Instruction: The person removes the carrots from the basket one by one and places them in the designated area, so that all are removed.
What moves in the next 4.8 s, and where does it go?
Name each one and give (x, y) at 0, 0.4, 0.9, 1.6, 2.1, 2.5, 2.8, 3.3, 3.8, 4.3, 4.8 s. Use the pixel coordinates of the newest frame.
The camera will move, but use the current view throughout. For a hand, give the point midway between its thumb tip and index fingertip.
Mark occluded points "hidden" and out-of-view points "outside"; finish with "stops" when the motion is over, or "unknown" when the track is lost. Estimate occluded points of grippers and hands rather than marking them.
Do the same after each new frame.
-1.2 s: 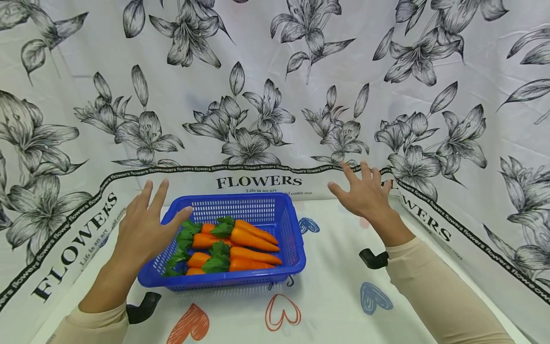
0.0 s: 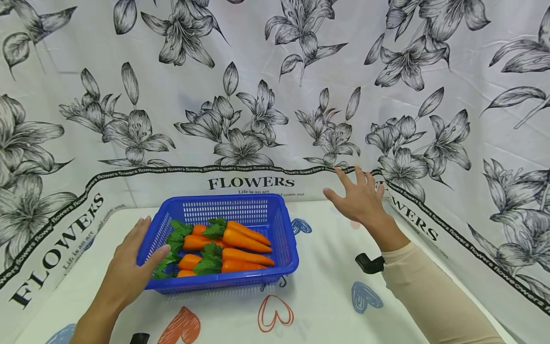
left hand: (149, 230) (151, 233) (150, 238) (153, 252) stops

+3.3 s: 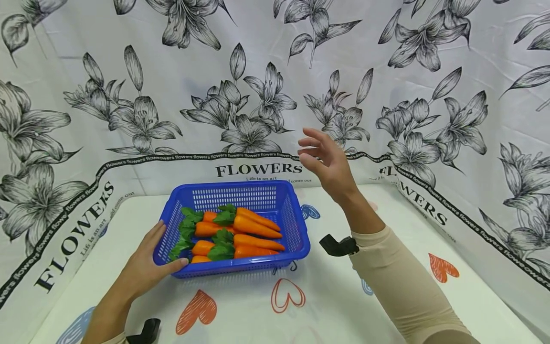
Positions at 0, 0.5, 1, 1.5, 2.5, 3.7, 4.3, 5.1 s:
right hand: (297, 144) (276, 144) (259, 152) (251, 163) (240, 197) (246, 218) (245, 222) (240, 207)

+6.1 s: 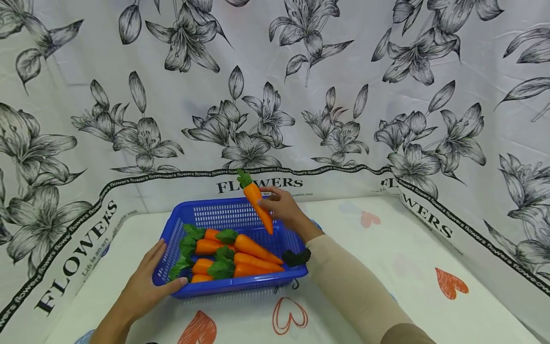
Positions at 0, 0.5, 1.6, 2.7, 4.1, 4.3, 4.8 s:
orange toy carrot with green leaves: (259, 204) (266, 193) (308, 188) (326, 190) (317, 208) (316, 211) (314, 218)
right hand: (251, 196) (261, 183) (309, 175) (325, 179) (313, 202) (312, 204) (310, 212)

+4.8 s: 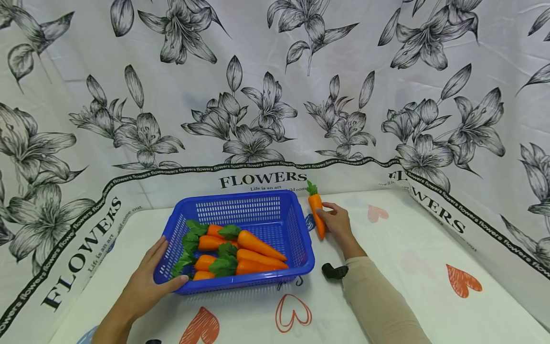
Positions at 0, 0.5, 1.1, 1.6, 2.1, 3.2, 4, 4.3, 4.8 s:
right hand: (314, 207) (314, 212) (314, 214) (314, 212) (318, 202) (332, 176) (306, 169) (291, 170) (268, 177)

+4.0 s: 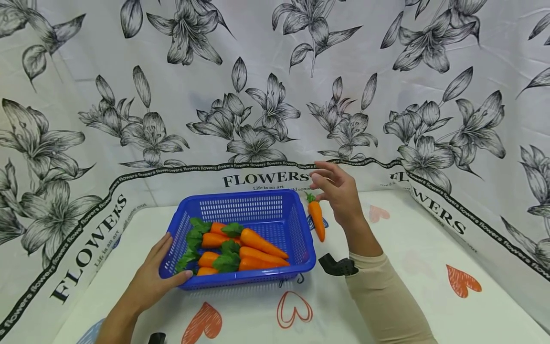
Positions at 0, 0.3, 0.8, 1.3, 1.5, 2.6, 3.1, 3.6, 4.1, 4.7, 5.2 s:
orange toy carrot with green leaves: (260, 243) (260, 243) (260, 243) (260, 243) (260, 243) (260, 243) (261, 244) (263, 246) (260, 239) (257, 229) (254, 213)
right hand: (308, 169) (294, 170) (271, 176) (253, 185) (249, 189) (240, 228) (244, 240) (250, 242) (245, 233) (243, 220) (244, 203)

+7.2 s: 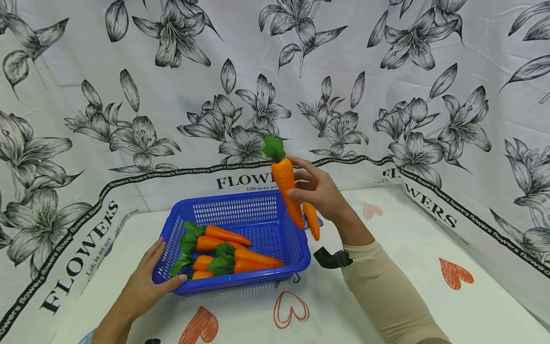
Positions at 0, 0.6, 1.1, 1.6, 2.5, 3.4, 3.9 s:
orange toy carrot with green leaves: (288, 188) (308, 182) (322, 174) (326, 175) (330, 181) (331, 194) (333, 202)
right hand: (282, 174) (306, 167) (319, 162) (323, 165) (326, 171) (328, 185) (328, 194)

